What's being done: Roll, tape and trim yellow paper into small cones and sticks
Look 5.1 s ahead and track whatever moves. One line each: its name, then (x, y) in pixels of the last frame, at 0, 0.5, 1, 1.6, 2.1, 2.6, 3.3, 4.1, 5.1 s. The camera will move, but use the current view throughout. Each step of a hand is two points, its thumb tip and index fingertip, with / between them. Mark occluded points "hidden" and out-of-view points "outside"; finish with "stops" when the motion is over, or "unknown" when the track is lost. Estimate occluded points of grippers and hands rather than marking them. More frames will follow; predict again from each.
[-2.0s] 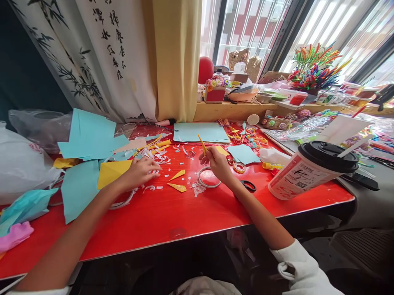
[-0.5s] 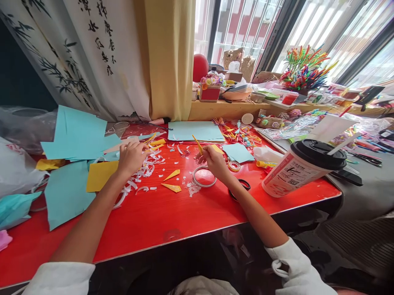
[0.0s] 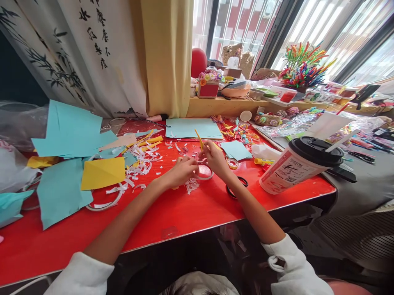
thin rolled yellow paper stick: (201, 141) (208, 135) (214, 132) (204, 135) (201, 135) (203, 139) (192, 143) (186, 148) (185, 150)
left hand: (197, 174)/(198, 176) (198, 162)/(203, 160) (203, 164)/(204, 159) (199, 162)/(201, 164) (198, 162)/(199, 163) (200, 160)/(201, 161) (192, 156)/(191, 147) (188, 157)/(182, 155) (185, 159)/(182, 157)
right hand: (204, 146)/(202, 150) (209, 143)/(206, 146) (214, 142)/(210, 144) (206, 145)/(202, 147) (201, 144)/(199, 148) (205, 146)/(203, 148) (195, 151)/(193, 154) (191, 154)/(190, 159) (189, 157)/(188, 163)

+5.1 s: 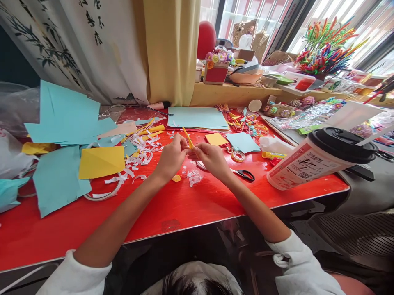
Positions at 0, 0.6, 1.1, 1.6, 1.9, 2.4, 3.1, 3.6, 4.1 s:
thin rolled yellow paper stick: (188, 139) (196, 137) (194, 137) (191, 136) (193, 136) (192, 136) (193, 137) (192, 142) (189, 154)
left hand: (188, 150)/(185, 147) (190, 142)/(193, 147) (192, 146)/(194, 146) (193, 147)/(193, 147) (188, 144)/(189, 142) (190, 147)/(190, 146) (186, 144)/(188, 146) (163, 142)/(168, 140) (181, 152)/(188, 153)
right hand: (193, 148)/(191, 154) (196, 141)/(195, 148) (195, 142)/(194, 148) (194, 144)/(193, 149) (195, 142)/(194, 148) (195, 144)/(191, 148) (196, 143)/(192, 147) (195, 144)/(193, 152) (190, 152)/(194, 161)

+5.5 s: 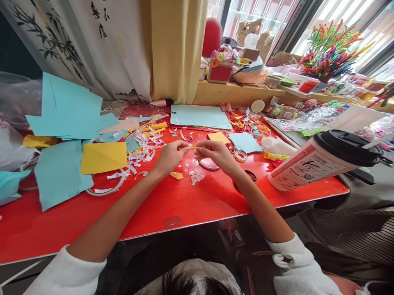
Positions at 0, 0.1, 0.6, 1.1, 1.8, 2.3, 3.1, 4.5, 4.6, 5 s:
thin rolled yellow paper stick: (193, 147) (192, 147) (193, 150) (193, 150) (197, 147) (197, 160) (194, 149) (191, 154) stops
flat yellow paper cone: (177, 175) (177, 175) (177, 175) (177, 175) (177, 175) (177, 175) (177, 175) (185, 153) stops
left hand: (192, 148)/(191, 150) (191, 147)/(192, 150) (192, 149)/(192, 151) (190, 151)/(188, 154) (199, 154)/(196, 162) (195, 141)/(193, 146) (181, 145)/(184, 146) (183, 151)/(187, 151) stops
right hand: (198, 148)/(195, 149) (197, 148)/(195, 149) (196, 146)/(198, 154) (196, 146)/(195, 144) (205, 137)/(202, 143) (195, 148)/(189, 156) (195, 151)/(189, 157) (191, 152)/(192, 151) (191, 153)/(190, 153) (191, 152)/(191, 160)

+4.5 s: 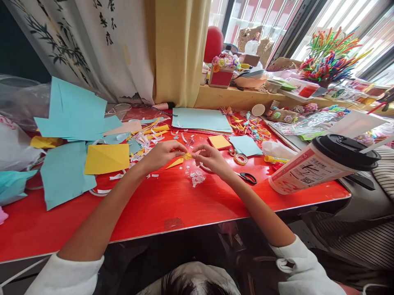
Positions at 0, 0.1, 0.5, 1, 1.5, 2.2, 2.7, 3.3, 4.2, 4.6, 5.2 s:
thin rolled yellow paper stick: (191, 157) (191, 157) (192, 156) (192, 156) (196, 152) (202, 149) (200, 153) (199, 153) (193, 160) stops
flat yellow paper cone: (187, 156) (187, 156) (187, 155) (188, 155) (188, 148) (198, 139) (195, 145) (195, 146) (191, 158) stops
flat yellow paper cone: (176, 163) (176, 163) (176, 163) (176, 163) (176, 163) (180, 160) (179, 160) (179, 150) (188, 157) stops
left hand: (184, 153)/(188, 154) (185, 153)/(188, 153) (185, 153)/(189, 153) (186, 153)/(190, 153) (182, 137)/(184, 130) (181, 163)/(179, 161) (181, 161)/(178, 164) (178, 150)/(178, 152) (189, 152)/(188, 155) (187, 150)/(189, 151) (188, 148)/(185, 152)
right hand: (192, 155)/(192, 154) (192, 156)/(191, 155) (192, 155)/(192, 163) (192, 155)/(194, 164) (196, 150)/(198, 159) (201, 149)/(199, 148) (200, 151)/(199, 156) (200, 153)/(198, 156) (192, 161)/(190, 165) stops

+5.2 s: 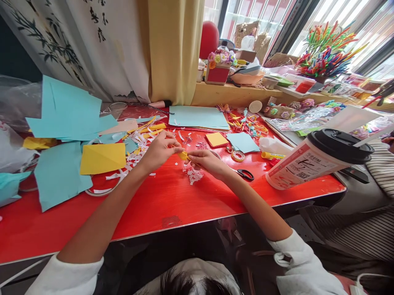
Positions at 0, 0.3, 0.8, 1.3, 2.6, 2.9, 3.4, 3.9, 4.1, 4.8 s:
thin rolled yellow paper stick: (189, 159) (188, 158) (188, 158) (190, 155) (188, 149) (189, 149) (192, 151) (189, 156) (189, 154) (193, 148)
flat yellow paper cone: (184, 157) (183, 155) (182, 155) (182, 148) hidden hidden hidden hidden hidden (181, 145)
flat yellow paper cone: (183, 155) (182, 154) (181, 153) (180, 146) (183, 149) (185, 148) (185, 149) (184, 155) (185, 153) (181, 145)
left hand: (184, 146)/(182, 150) (184, 145)/(181, 150) (184, 143)/(180, 149) (173, 132)/(175, 125) (184, 150)/(182, 150) (180, 149)/(187, 148) (186, 146)/(182, 150) (183, 150)/(182, 154) (182, 150)/(181, 152) (176, 146)/(177, 130)
right hand: (188, 157)/(185, 160) (188, 157)/(185, 161) (187, 153)/(184, 164) (187, 152)/(189, 161) (192, 154)/(188, 152) (188, 151)/(184, 145) (191, 153)/(191, 157) (190, 156)/(192, 158) (190, 155)/(192, 157) (195, 150)/(194, 151)

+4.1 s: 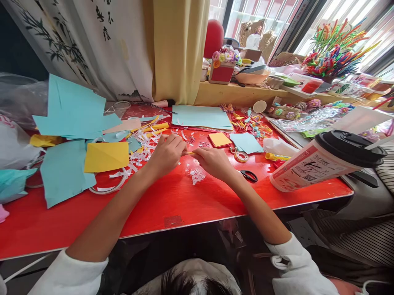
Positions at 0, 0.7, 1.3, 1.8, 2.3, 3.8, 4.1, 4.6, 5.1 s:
flat yellow paper cone: hidden (184, 145) (189, 150) (186, 149) (181, 144) (194, 131) (193, 130) (191, 132) (199, 128)
flat yellow paper cone: (188, 153) (184, 145) (189, 149) (186, 149) (181, 143) (194, 131) (193, 130) (191, 132) (199, 128)
left hand: (185, 150)/(184, 151) (179, 145)/(180, 129) (185, 143)/(181, 148) (182, 138)/(176, 147) (180, 133)/(176, 139) (199, 160)/(197, 163) (201, 157)/(201, 161) (202, 157)/(201, 164) (206, 158)/(199, 166)
right hand: (193, 155)/(195, 157) (198, 150)/(196, 151) (193, 152)/(194, 159) (191, 154)/(192, 161) (191, 158)/(189, 164) (192, 152)/(194, 157) (192, 151)/(195, 155) (192, 152)/(195, 155) (194, 149)/(198, 153)

